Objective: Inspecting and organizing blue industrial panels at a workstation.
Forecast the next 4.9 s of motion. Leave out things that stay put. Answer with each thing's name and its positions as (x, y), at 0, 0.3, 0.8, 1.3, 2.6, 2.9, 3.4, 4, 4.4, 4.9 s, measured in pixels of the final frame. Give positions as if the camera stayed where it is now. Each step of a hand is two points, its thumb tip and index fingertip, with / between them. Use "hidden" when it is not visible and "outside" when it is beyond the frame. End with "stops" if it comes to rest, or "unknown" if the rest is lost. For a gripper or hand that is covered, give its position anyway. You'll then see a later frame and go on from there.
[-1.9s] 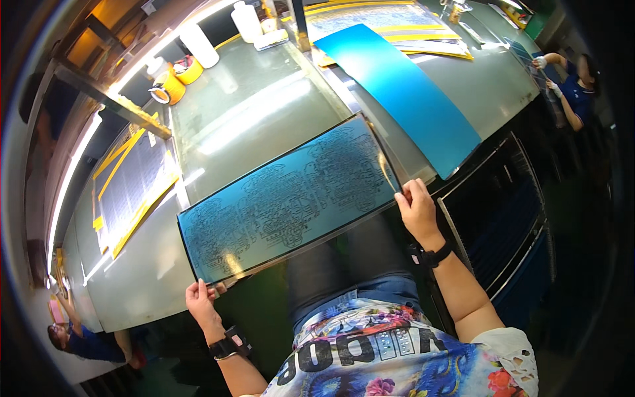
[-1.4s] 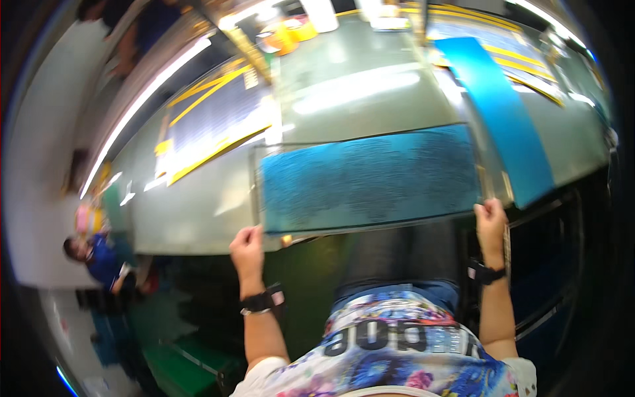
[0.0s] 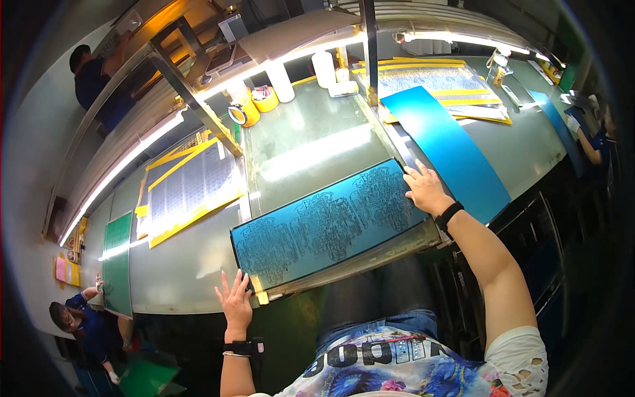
blue rectangular panel: (327, 226) (327, 226) (327, 226) (328, 256) (334, 244) (339, 240) stops
clear film with dense circuit pattern: (327, 226) (331, 226) (330, 230) (328, 257) hidden hidden hidden hidden hidden hidden
blue rectangular panel: (449, 147) (449, 147) (449, 147) (449, 147) (449, 147) (449, 150) (483, 160) (466, 174) (438, 170) (457, 166)
clear film with round circuit patterns: hidden hidden hidden hidden hidden hidden hidden (458, 172) (494, 169) (492, 148)
left hand: (248, 293)/(248, 278) (248, 293)/(247, 278) (249, 244)/(232, 232) (239, 247)/(226, 234) (306, 270)/(287, 247) (304, 274)/(283, 253) (411, 176)/(419, 179) (424, 169)/(442, 177) (412, 170)/(420, 180) (398, 158)/(409, 168)
right hand: (408, 194)/(404, 175) (401, 188)/(393, 159) (407, 190)/(396, 159) (415, 244)/(415, 212) (490, 199)/(498, 196) (492, 201)/(491, 212) (515, 215)/(518, 199) (445, 248)/(450, 234) (509, 197)/(507, 196) (547, 221)/(550, 214)

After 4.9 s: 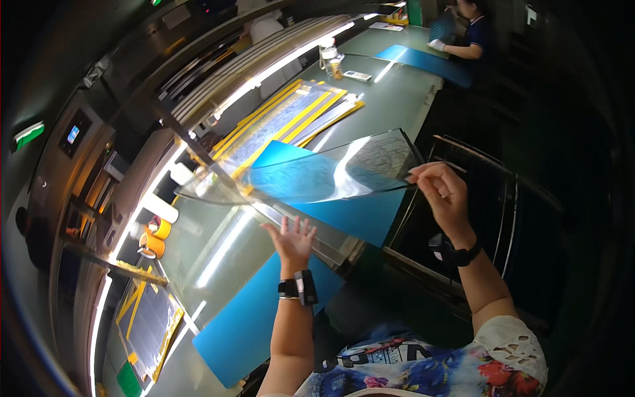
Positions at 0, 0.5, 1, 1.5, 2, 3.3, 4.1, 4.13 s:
clear film with round circuit patterns: (308, 174) (297, 231) (270, 308) (269, 312) (266, 315) (262, 317) (270, 317) (269, 316)
left hand: (264, 223)/(288, 217) (237, 246)/(233, 244) (220, 382)/(222, 382) (224, 389)/(225, 389) (227, 389)/(228, 388) (233, 385)/(229, 375) (215, 341)/(199, 338) (214, 341)/(199, 339)
right hand: (421, 184)/(420, 174) (401, 231)/(400, 228) (348, 279)/(353, 278) (347, 278)/(352, 275) (346, 276)/(352, 274) (318, 245)/(302, 236) stops

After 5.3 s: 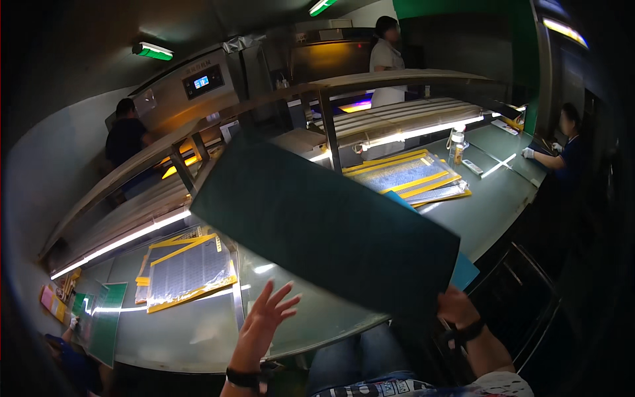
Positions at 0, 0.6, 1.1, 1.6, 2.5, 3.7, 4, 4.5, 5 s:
blue rectangular panel: (325, 226) (410, 85) hidden hidden hidden hidden hidden hidden hidden
blue rectangular panel: (442, 243) (442, 243) (442, 243) (409, 257) (534, 263) (514, 285) (523, 279) (512, 285) (508, 285)
left hand: (260, 315)/(274, 285) (324, 305)/(322, 293) (322, 328)/(320, 319) (330, 340)/(330, 332) (322, 336)/(322, 330) (298, 358)/(286, 327) stops
right hand: (434, 297)/(425, 288) (423, 97)/(419, 97) (435, 178)/(439, 180) (454, 291)/(458, 294) (508, 315)/(507, 316) (491, 316)/(494, 319) (499, 313)/(503, 315) (488, 315)/(490, 319) (483, 316)/(484, 321)

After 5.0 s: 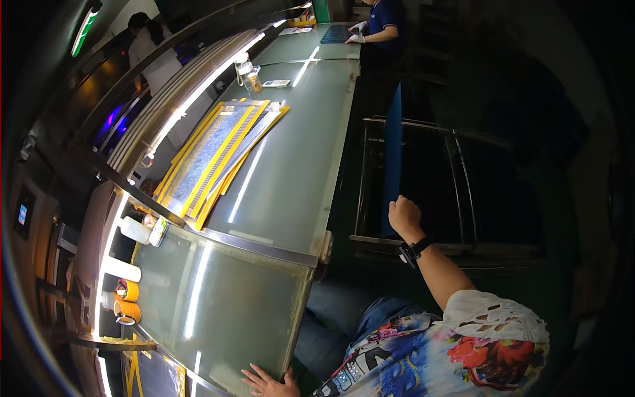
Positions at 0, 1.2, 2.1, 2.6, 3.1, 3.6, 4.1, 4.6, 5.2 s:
blue rectangular panel: hidden hidden hidden (419, 175) (420, 172) (421, 166) (368, 149) (266, 299) (259, 329)
left hand: (290, 373)/(250, 365) (288, 372)/(249, 365) (286, 373)/(248, 366) (287, 371)/(249, 363) (288, 371)/(250, 362) (289, 373)/(251, 364) (289, 370)/(251, 363) (266, 389)/(268, 375) outside
right hand: (392, 202)/(397, 205) (384, 181)/(396, 168) (405, 189)/(405, 189) (423, 174)/(424, 175) (426, 173)/(426, 177) (424, 153)/(427, 157) (402, 171)/(406, 177) (308, 328)/(307, 332) (354, 280)/(349, 281)

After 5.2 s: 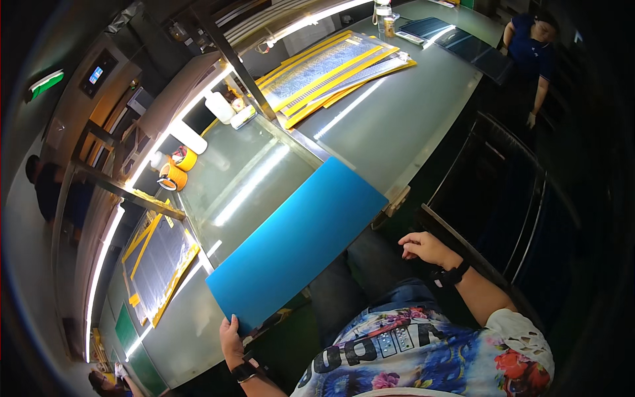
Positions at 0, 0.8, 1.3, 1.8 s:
blue rectangular panel: (296, 244) (310, 235) stops
left hand: (232, 313)/(238, 312) (333, 316)/(332, 298) (340, 291)/(336, 274) (309, 290)/(311, 276)
right hand: (405, 246)/(400, 245) (383, 287)/(369, 255) (374, 276)/(359, 245) (371, 282)/(354, 249)

